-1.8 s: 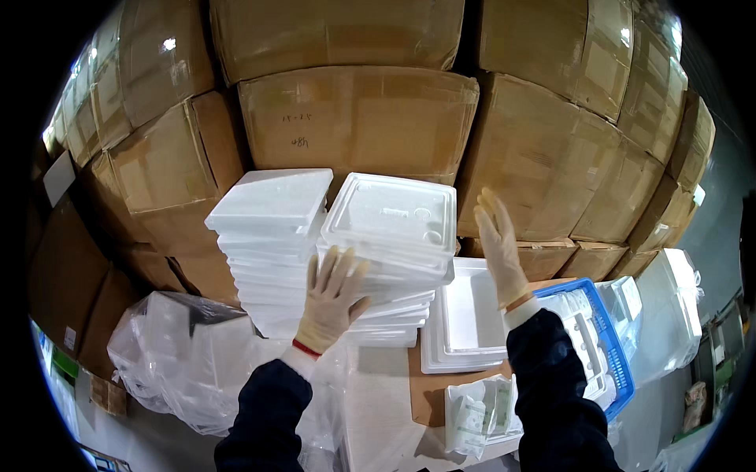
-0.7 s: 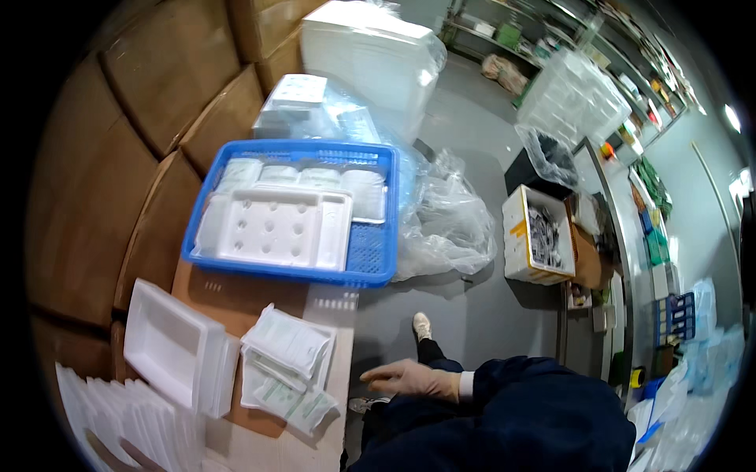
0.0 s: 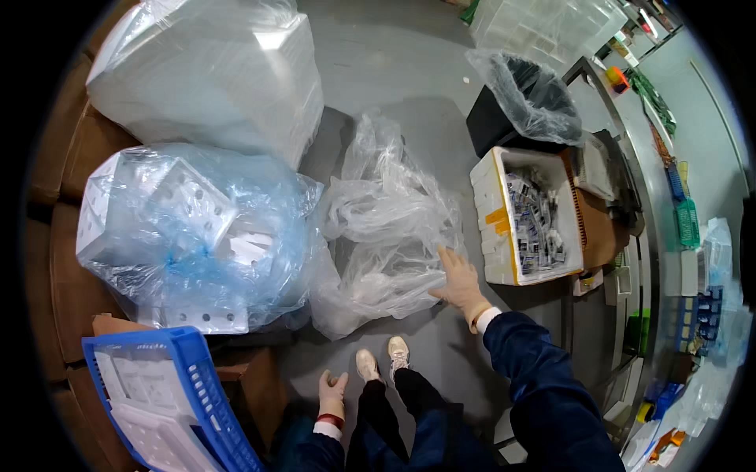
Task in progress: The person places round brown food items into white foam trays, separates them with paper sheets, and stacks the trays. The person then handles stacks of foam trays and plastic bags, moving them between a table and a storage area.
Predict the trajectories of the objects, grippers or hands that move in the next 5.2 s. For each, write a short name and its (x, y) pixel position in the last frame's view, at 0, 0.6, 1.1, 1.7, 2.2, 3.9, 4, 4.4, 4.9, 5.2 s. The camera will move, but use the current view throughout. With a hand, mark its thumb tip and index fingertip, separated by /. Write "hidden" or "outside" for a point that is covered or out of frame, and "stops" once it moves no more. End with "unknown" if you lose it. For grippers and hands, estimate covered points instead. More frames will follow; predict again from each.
crumpled clear plastic bag: (387, 230) (370, 249) (434, 153) (514, 32) (553, 41) hidden hidden hidden hidden hidden
left hand: (345, 374)/(326, 370) (366, 300)/(360, 306) (424, 264)/(399, 237) (460, 41)/(457, 53) (501, 23)/(507, 34) outside outside outside outside outside
right hand: (431, 291)/(441, 246) (366, 336)/(367, 338) (429, 226)/(418, 202) (539, 44)/(547, 38) (564, 61)/(564, 61) outside outside outside outside outside

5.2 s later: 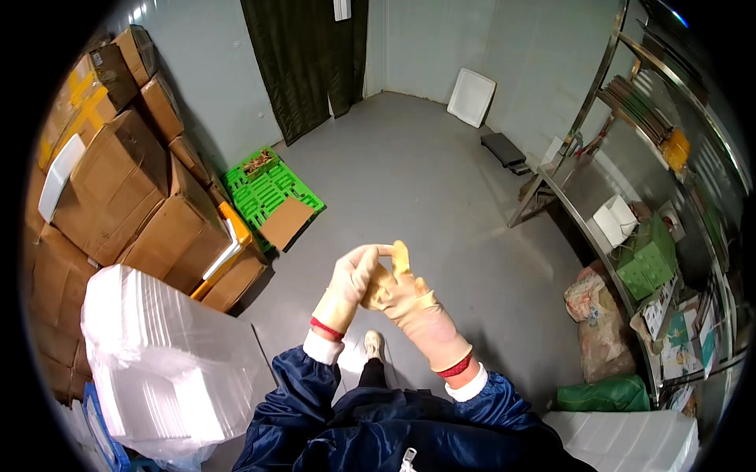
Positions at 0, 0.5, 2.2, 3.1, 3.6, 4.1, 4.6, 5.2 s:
yellow latex gloves: hidden hidden (563, 145) (570, 163) (572, 153) hidden hidden hidden
left hand: (377, 253)/(386, 252) (401, 152)/(416, 166) (540, 135)/(540, 142) (562, 169)/(557, 176) (529, 140)/(530, 151) (436, 77)/(442, 81) (383, 66)/(384, 69) (324, 42)/(323, 42)
right hand: (408, 285)/(392, 280) (456, 175)/(441, 168) (571, 160)/(567, 161) (574, 197)/(569, 198) (553, 152)/(539, 150) (438, 59)/(425, 61) (369, 63)/(374, 65) (332, 40)/(330, 42)

